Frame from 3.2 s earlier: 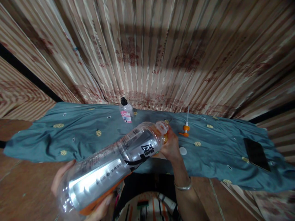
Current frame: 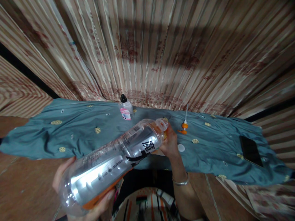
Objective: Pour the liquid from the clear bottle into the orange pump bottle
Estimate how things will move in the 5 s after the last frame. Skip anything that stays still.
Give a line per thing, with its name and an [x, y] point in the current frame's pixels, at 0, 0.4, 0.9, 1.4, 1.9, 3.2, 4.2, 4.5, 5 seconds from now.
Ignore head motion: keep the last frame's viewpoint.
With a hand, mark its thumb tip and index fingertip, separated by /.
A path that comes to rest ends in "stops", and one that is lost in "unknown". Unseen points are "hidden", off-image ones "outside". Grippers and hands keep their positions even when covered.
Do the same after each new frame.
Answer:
left hand: [107, 180]/[67, 158] [106, 179]/[66, 158] [106, 180]/[66, 158] [108, 186]/[67, 161] [107, 181]/[67, 157] unknown

